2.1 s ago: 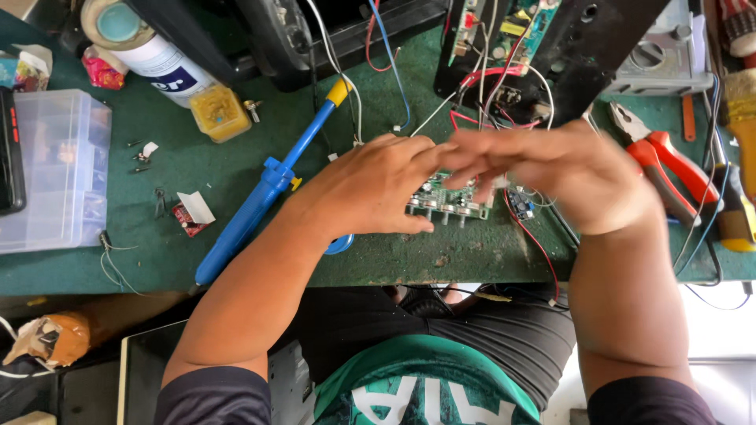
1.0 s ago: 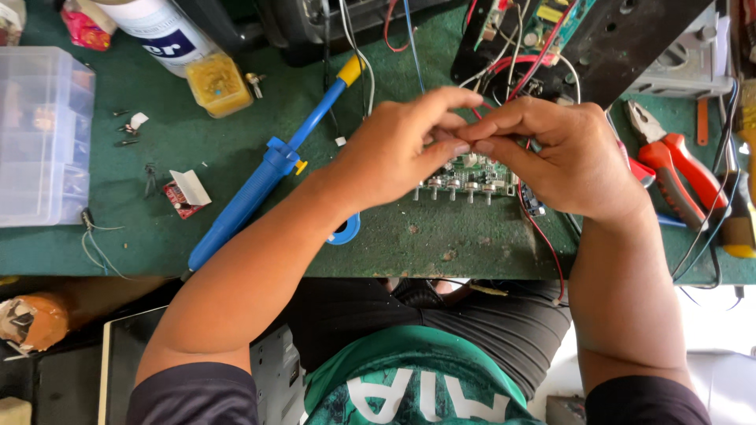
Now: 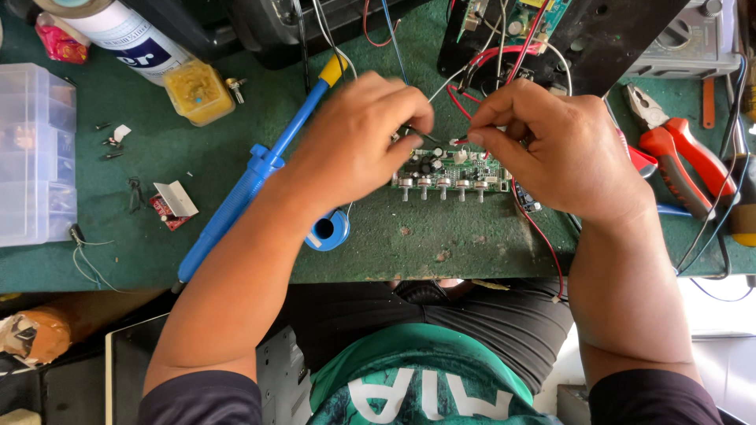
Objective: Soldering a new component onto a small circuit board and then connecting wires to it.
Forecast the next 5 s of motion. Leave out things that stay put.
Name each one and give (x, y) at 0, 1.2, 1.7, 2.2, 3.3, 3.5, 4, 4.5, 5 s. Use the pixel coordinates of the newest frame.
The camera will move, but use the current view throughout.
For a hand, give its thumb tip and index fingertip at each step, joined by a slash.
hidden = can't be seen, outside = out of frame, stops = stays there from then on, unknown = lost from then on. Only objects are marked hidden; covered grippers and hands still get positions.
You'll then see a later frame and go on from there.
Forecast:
green circuit board with knobs: (449, 172) (450, 152) (449, 131) (459, 137) (471, 144) (471, 145) (473, 134) (454, 100) (448, 107)
red and black power cable: (522, 59) (543, 42) (571, 33) (575, 40) (560, 46) (559, 44) (580, 32) (586, 37) (623, 25)
left hand: (414, 147)/(419, 137) (425, 194)/(428, 131) (415, 164)/(435, 106) (429, 185)/(444, 98) (395, 114)/(417, 77) (419, 131)/(421, 106) (404, 95)/(366, 104) (432, 109)/(462, 106) (414, 89)/(434, 95)
right hand: (480, 140)/(483, 131) (481, 137)/(477, 134) (506, 119)/(495, 115) (503, 128)/(497, 114) (477, 190)/(509, 128) (479, 195)/(507, 137) (483, 178)/(499, 133) (464, 181)/(492, 107) (542, 106)/(521, 101)

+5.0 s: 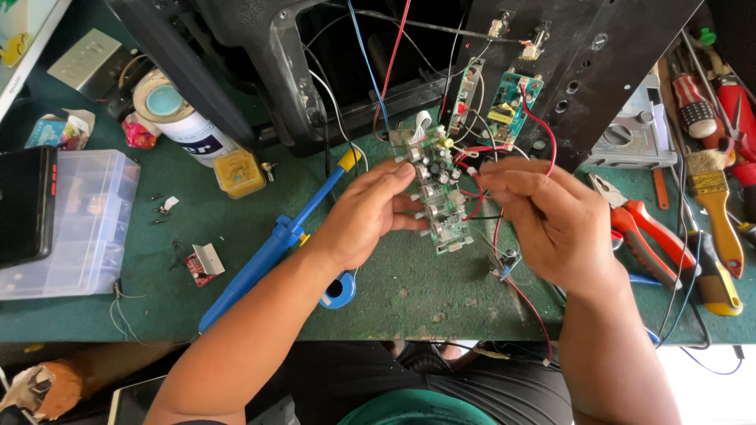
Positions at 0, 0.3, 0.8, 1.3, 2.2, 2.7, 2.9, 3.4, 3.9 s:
green circuit board with knobs: (438, 191) (437, 198) (441, 207) (437, 210) (432, 211) (428, 212) (431, 213) (435, 207) (445, 207)
red and black power cable: (553, 144) (533, 146) (511, 151) (513, 149) (510, 149) (509, 149) (506, 149) (521, 146) (522, 172)
left hand: (411, 178)/(427, 182) (411, 181)/(427, 190) (415, 184)/(433, 200) (416, 185)/(437, 206) (413, 191)/(418, 221) (407, 192)/(425, 215) (415, 194)/(445, 202) (421, 204)/(453, 185) (420, 198)/(449, 192)
right hand: (504, 195)/(489, 191) (493, 200)/(493, 187) (493, 192)/(497, 193) (483, 197)/(495, 194) (481, 199)/(516, 198) (486, 199)/(525, 199) (485, 200)/(525, 199) (478, 202)/(514, 182) (477, 202)/(518, 138)

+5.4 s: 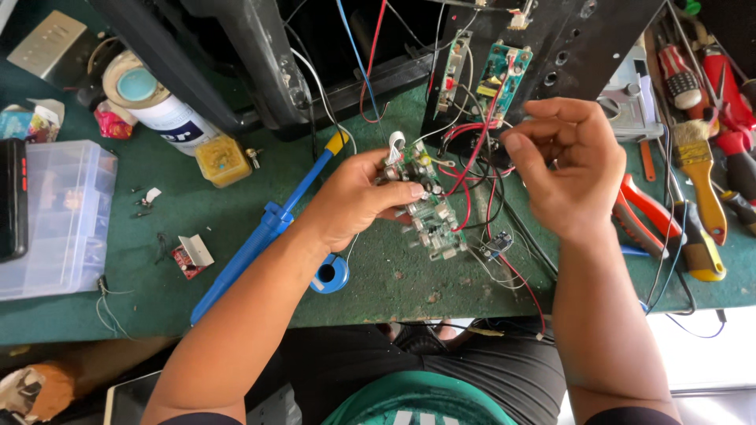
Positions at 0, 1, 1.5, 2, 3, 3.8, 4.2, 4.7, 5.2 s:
green circuit board with knobs: (425, 203) (411, 209) (405, 197) (402, 209) (403, 214) (451, 223) (472, 228) (487, 233) (473, 220)
blue wire with connector: (359, 59) (359, 59) (359, 59) (359, 59) (359, 59) (359, 59) (359, 59) (359, 59) (341, 100)
small blue circuit module: (496, 246) (496, 246) (497, 254) (485, 270) stops
small audio jack board: hidden hidden hidden hidden hidden hidden (370, 169) (387, 191) (383, 227)
left hand: (423, 197)/(424, 187) (403, 191)/(392, 122) (393, 184)/(392, 114) (395, 190)/(404, 136) (399, 186)/(409, 139) (410, 241)/(413, 152) (371, 176)/(361, 196) (386, 169)/(397, 141) (350, 124)/(356, 102)
right hand: (514, 139)/(535, 117) (580, 110)/(578, 130) (507, 255)/(500, 257) (573, 153)/(577, 152) (496, 250)/(534, 264) (480, 262)/(497, 247) (497, 254)/(479, 221) (527, 260)/(491, 219) (515, 246)/(477, 208)

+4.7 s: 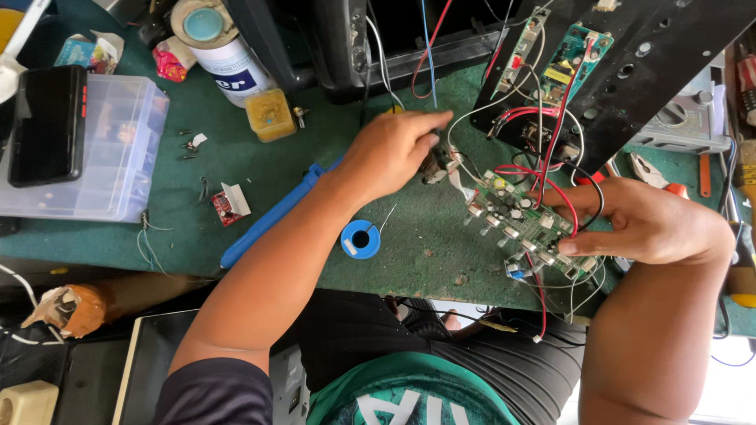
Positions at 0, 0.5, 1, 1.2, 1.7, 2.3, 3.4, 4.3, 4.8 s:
green circuit board with knobs: (527, 224) (515, 209) (509, 194) (509, 193) (519, 211) (513, 192) (497, 190) (497, 191) (503, 196)
blue wire with connector: (430, 59) (405, 66) (438, 59) (432, 65) (460, 48) (450, 60) (472, 66) (464, 69) (464, 81)
small audio jack board: (437, 165) (416, 195) stops
left hand: (435, 145)/(450, 118) (415, 89)/(423, 67) (455, 139)/(467, 97) (456, 144)/(460, 90) (460, 170)/(474, 134) (456, 154)/(464, 84) (478, 163)/(492, 132) (465, 173)/(467, 143) (413, 104)/(430, 93)
right hand: (566, 256)/(532, 212) (557, 240)/(521, 198) (546, 218)/(520, 183) (547, 218)/(519, 182) (561, 225)/(532, 195) (550, 206)/(523, 176) (527, 203)/(504, 178) (522, 210)/(499, 176) (538, 217)/(515, 181)

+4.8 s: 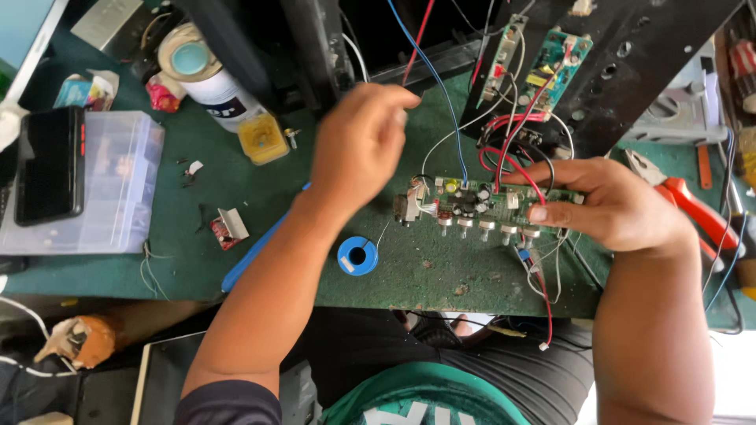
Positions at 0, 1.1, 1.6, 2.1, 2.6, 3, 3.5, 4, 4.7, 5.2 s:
green circuit board with knobs: (496, 203) (496, 203) (496, 204) (496, 205) (497, 205) (494, 204) (491, 204) (487, 193) (487, 189) (495, 184)
blue wire with connector: (443, 89) (443, 89) (443, 89) (443, 89) (443, 89) (443, 89) (443, 89) (461, 88) (473, 67) (474, 74)
red ribbon cable: (418, 45) (389, 89) (409, 94) (410, 82) (417, 80) (408, 79) (406, 83) (420, 81) (424, 73) (418, 79)
left hand: (397, 120)/(413, 108) (380, 189)/(398, 160) (419, 183)/(426, 161) (431, 179)/(428, 154) (433, 178)/(431, 153) (429, 175)/(431, 151) (448, 170)/(449, 163) (459, 174)/(453, 173) (444, 162)/(449, 156) (441, 162)/(438, 161)
right hand: (533, 222)/(508, 187) (533, 218)/(511, 187) (533, 220)/(509, 189) (530, 223)/(505, 189) (530, 223)/(505, 190) (531, 221)/(505, 191) (527, 220)/(502, 193) (518, 204)/(495, 178) (512, 198)/(499, 196) (524, 192)/(503, 171)

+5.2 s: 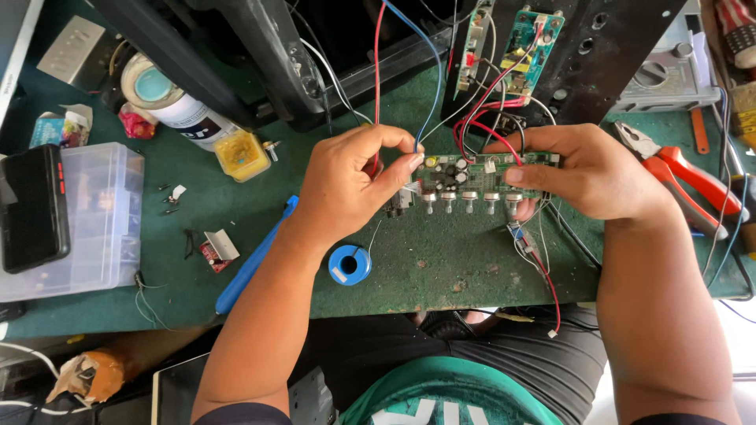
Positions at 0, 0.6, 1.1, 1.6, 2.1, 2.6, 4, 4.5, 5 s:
red ribbon cable: (378, 83) (376, 74) (377, 74) (370, 67) (362, 80) (330, 102) (385, 75) (395, 76) (383, 74)
left hand: (418, 164)/(414, 164) (417, 169)/(413, 165) (414, 166)/(412, 162) (412, 167)/(414, 163) (411, 174)/(417, 158) (332, 184)/(375, 122) (425, 166)/(426, 133) (424, 172)/(435, 145) (423, 167)/(433, 130)
right hand: (509, 183)/(486, 163) (509, 188)/(489, 170) (512, 187)/(491, 166) (513, 186)/(493, 158) (515, 190)/(495, 162) (517, 191)/(496, 161) (498, 193)/(479, 171) stops

